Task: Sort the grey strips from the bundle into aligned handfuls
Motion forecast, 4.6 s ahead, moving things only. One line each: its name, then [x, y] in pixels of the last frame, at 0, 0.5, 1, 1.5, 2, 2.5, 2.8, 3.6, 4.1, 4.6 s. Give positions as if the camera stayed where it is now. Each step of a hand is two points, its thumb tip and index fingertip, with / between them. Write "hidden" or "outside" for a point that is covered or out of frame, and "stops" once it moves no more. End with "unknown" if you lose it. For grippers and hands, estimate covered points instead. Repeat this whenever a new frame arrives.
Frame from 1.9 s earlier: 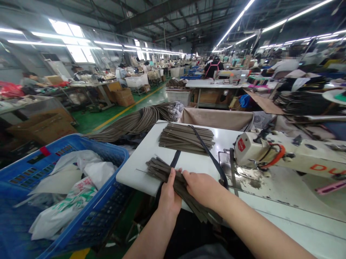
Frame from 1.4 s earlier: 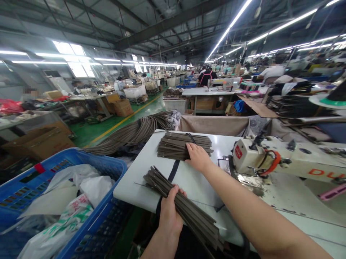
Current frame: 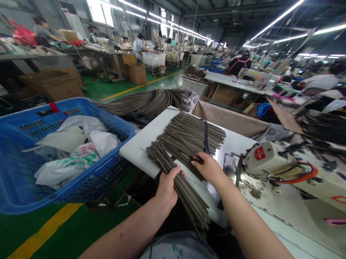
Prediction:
left hand: [181, 166]/[177, 165] [181, 166]/[177, 165] [181, 166]/[177, 166] [182, 167]/[177, 167] [182, 167]/[178, 166] [182, 167]/[178, 166] [181, 166]/[178, 166] [182, 167]/[178, 166] [181, 167]/[178, 166] [174, 162]/[180, 162]
right hand: [194, 161]/[194, 160] [193, 165]/[192, 167] [191, 169]/[193, 166] [192, 171]/[190, 171] [195, 164]/[197, 170] [190, 170]/[192, 167] [189, 175]/[189, 174] [193, 167]/[190, 165] [191, 164]/[190, 163] [199, 177]/[196, 173]

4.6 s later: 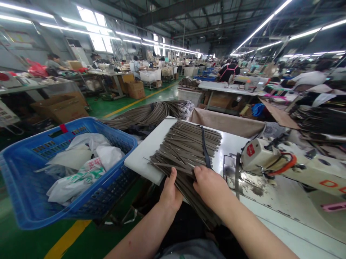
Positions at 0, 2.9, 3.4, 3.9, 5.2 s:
left hand: [174, 166]/[181, 166] [232, 223]/[245, 228] [210, 194]/[216, 196] [188, 184]/[195, 182] [184, 168]/[184, 166]

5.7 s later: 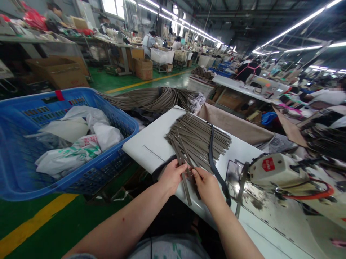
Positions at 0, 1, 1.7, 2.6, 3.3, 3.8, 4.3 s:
handful of grey strips: [183, 173] [175, 173] [176, 177] [178, 180] stops
left hand: [190, 163]/[187, 162] [184, 160]/[182, 166] [181, 167]/[179, 166] [181, 165]/[183, 164] [184, 164]/[184, 163] [184, 164]/[183, 163] [181, 161]/[179, 165]
right hand: [195, 169]/[192, 175] [194, 169]/[194, 165] [195, 172]/[193, 170] [195, 168]/[194, 166] [191, 173]/[187, 176] [198, 169]/[197, 168] [194, 157]/[199, 151]

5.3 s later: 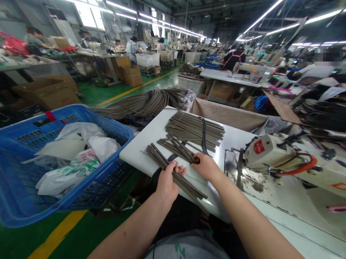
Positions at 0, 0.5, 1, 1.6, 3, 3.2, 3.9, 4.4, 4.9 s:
left hand: [176, 161]/[176, 164] [176, 160]/[176, 165] [177, 161]/[175, 166] [177, 162]/[175, 167] [178, 162]/[175, 167] [178, 162]/[176, 168] [177, 161]/[177, 162] [177, 156]/[177, 162] [180, 158]/[180, 159]
right hand: [193, 164]/[192, 162] [193, 162]/[195, 157] [195, 164]/[195, 164] [195, 162]/[195, 164] [195, 165]/[196, 166] [196, 163]/[196, 162] [194, 167]/[193, 164] [189, 156]/[193, 155] [195, 158]/[193, 158]

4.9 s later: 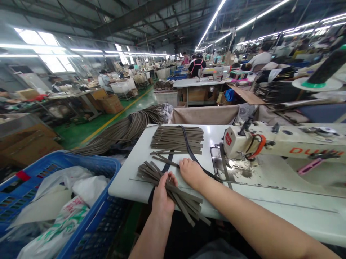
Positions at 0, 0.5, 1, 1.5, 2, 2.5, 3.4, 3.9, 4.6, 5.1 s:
right hand: [183, 167]/[182, 167] [181, 174]/[179, 172] [180, 149]/[176, 139] [179, 163]/[177, 162] [180, 164]/[181, 161] [182, 164]/[183, 164] [179, 172]/[178, 168] [168, 175]/[171, 177] [180, 166]/[181, 169] [182, 161]/[180, 161]

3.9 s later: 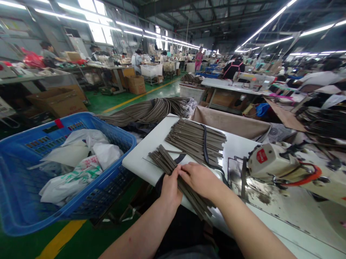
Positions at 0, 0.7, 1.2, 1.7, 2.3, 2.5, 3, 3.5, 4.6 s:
right hand: [183, 168]/[184, 171] [194, 164]/[193, 167] [197, 160]/[195, 159] [194, 166]/[195, 166] [195, 164]/[194, 164] [191, 168]/[192, 165] [189, 168]/[191, 167] [181, 169]/[184, 171] [194, 166]/[193, 165]

